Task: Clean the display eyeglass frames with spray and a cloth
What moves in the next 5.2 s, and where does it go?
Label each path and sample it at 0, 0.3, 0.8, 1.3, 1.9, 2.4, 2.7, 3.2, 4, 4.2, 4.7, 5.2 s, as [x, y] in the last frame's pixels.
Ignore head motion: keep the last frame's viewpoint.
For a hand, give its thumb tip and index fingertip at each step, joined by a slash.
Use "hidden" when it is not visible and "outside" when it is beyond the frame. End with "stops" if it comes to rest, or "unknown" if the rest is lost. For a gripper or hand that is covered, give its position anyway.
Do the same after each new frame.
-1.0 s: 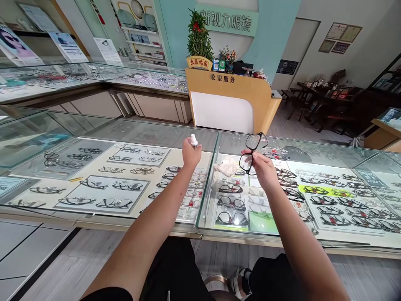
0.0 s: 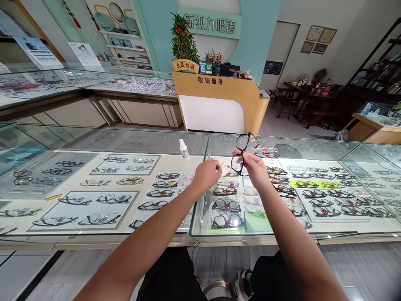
black-framed eyeglasses: [241, 153] [240, 156] [233, 159] [227, 163] [223, 167] [222, 167] [223, 166] [223, 167] [221, 168] [222, 168] stops
cream cleaning cloth: [224, 168] [218, 162] [223, 147] [218, 153] [219, 155] [216, 156] [213, 159] [216, 156] [214, 158] [215, 158] stops
left hand: [219, 169]/[219, 172] [213, 160]/[212, 163] [224, 159]/[220, 162] [214, 153]/[213, 150] [224, 157]/[214, 154] [223, 155]/[218, 162] [221, 154]/[211, 157] [224, 156]/[218, 160] [222, 153]/[219, 160] [218, 151]/[218, 159] [217, 150]/[214, 149] [216, 149]/[214, 153]
right hand: [243, 154]/[236, 158] [240, 154]/[233, 157] [233, 159]/[226, 163] [227, 164]/[220, 170] [222, 168]/[218, 175] [223, 167]/[217, 174] [224, 167]/[218, 173] [224, 167]/[221, 176] [223, 170]/[217, 177] [224, 168]/[219, 176] [226, 165]/[220, 171] [226, 165]/[219, 172]

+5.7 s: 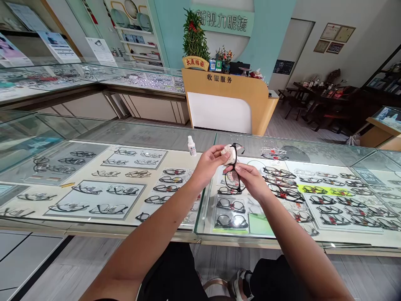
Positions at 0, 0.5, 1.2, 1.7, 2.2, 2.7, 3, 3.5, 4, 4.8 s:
black-framed eyeglasses: [233, 166] [233, 167] [234, 166] [231, 168] [247, 159] [233, 179] [230, 178] [230, 150] [235, 155] [236, 154]
cream cleaning cloth: [229, 155] [234, 155] [232, 155] [230, 156] [229, 162] [224, 181] [228, 187] [230, 174] [233, 177] [234, 179]
left hand: [231, 153]/[227, 148] [235, 158]/[232, 156] [231, 154]/[231, 155] [228, 149]/[230, 157] [218, 147]/[224, 155] [222, 169]/[222, 177] [227, 181]/[222, 184] [227, 161]/[227, 160] [235, 169]/[235, 160] [240, 165]/[234, 166]
right hand: [235, 166]/[226, 172] [235, 167]/[232, 171] [236, 166]/[233, 174] [232, 169]/[225, 174] [250, 173]/[239, 175] [248, 181]/[248, 187] [244, 177]/[242, 182] [241, 151]/[238, 153] [236, 156]/[232, 159] [237, 155]/[231, 156]

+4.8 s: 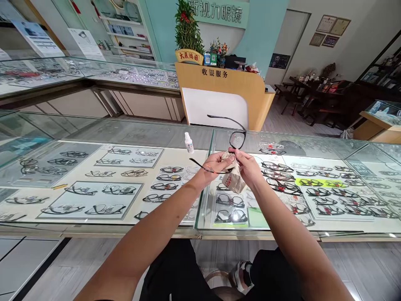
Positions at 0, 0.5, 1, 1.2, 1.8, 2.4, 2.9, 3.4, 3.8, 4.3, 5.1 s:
black-framed eyeglasses: [234, 150] [234, 150] [233, 150] [234, 150] [245, 155] [235, 160] [232, 151] [230, 147] [239, 147] [237, 147] [230, 139]
cream cleaning cloth: [233, 174] [233, 172] [233, 174] [233, 171] [225, 162] [222, 166] [223, 166] [223, 160] [228, 157] [229, 161] [228, 152]
left hand: [238, 160]/[232, 161] [237, 163]/[236, 159] [234, 155]/[232, 159] [233, 157]/[235, 155] [220, 147]/[226, 154] [216, 149]/[224, 159] [223, 158]/[221, 161] [229, 161]/[227, 155] [228, 149]/[221, 152] [230, 152]/[232, 154] [227, 147]/[228, 153]
right hand: [235, 150]/[229, 151] [236, 149]/[230, 150] [235, 150]/[230, 151] [237, 150]/[234, 150] [255, 146]/[248, 143] [243, 158]/[236, 159] [241, 151]/[232, 147] [233, 147]/[230, 151] [240, 147]/[237, 148] [239, 149]/[237, 149] [230, 155]/[238, 156]

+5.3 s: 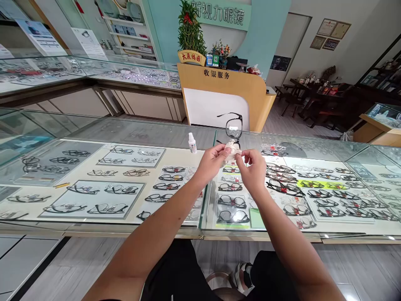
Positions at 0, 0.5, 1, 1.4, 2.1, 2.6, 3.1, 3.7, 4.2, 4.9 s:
black-framed eyeglasses: [234, 139] [243, 146] [240, 147] [240, 148] [241, 147] [240, 149] [242, 146] [237, 144] [239, 153] [239, 155]
cream cleaning cloth: [232, 152] [237, 162] [235, 160] [234, 159] [234, 159] [231, 158] [233, 158] [230, 158] [229, 161] [222, 155]
left hand: [233, 148]/[233, 152] [241, 155]/[238, 160] [243, 160]/[238, 161] [239, 152]/[238, 158] [244, 161]/[237, 159] [242, 156]/[236, 154] [243, 161]/[239, 154] [235, 154]/[233, 154] [235, 151]/[230, 161] [224, 142]/[228, 145]
right hand: [238, 155]/[241, 158] [246, 147]/[240, 151] [243, 150]/[236, 153] [242, 150]/[236, 153] [243, 149]/[237, 151] [239, 151]/[233, 158] [244, 148]/[237, 151] [245, 151]/[237, 145] [239, 154]/[232, 151] [242, 151]/[242, 154]

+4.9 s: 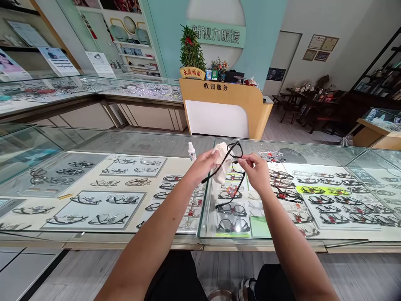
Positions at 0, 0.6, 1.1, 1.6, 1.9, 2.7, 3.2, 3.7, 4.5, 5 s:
black-framed eyeglasses: [236, 162] [232, 170] [229, 171] [231, 169] [232, 169] [251, 149] [255, 148] [248, 152] [246, 156] [242, 162]
cream cleaning cloth: [219, 162] [226, 163] [224, 163] [224, 164] [224, 163] [222, 167] [226, 171] [226, 181] stops
left hand: [221, 150]/[225, 153] [232, 164]/[229, 161] [228, 155]/[225, 164] [234, 164]/[228, 162] [225, 153]/[226, 161] [226, 159]/[226, 160] [229, 164]/[230, 165] [235, 168]/[237, 164] [231, 167]/[233, 169] [221, 165]/[221, 161]
right hand: [238, 158]/[238, 160] [231, 168]/[232, 172] [228, 170]/[231, 175] [230, 168]/[230, 173] [231, 166]/[231, 172] [253, 150]/[251, 153] [257, 148]/[256, 150] [249, 152]/[249, 154] [263, 149]/[265, 146] [266, 154]/[259, 149]

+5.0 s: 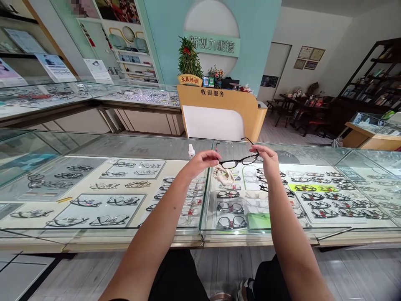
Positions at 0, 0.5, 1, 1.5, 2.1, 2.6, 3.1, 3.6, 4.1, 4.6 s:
black-framed eyeglasses: [239, 161] [250, 144] hidden hidden hidden hidden hidden hidden hidden hidden
left hand: [220, 164]/[220, 161] [210, 132]/[217, 129] unknown
right hand: [259, 154]/[253, 149] [293, 145]/[280, 133] unknown

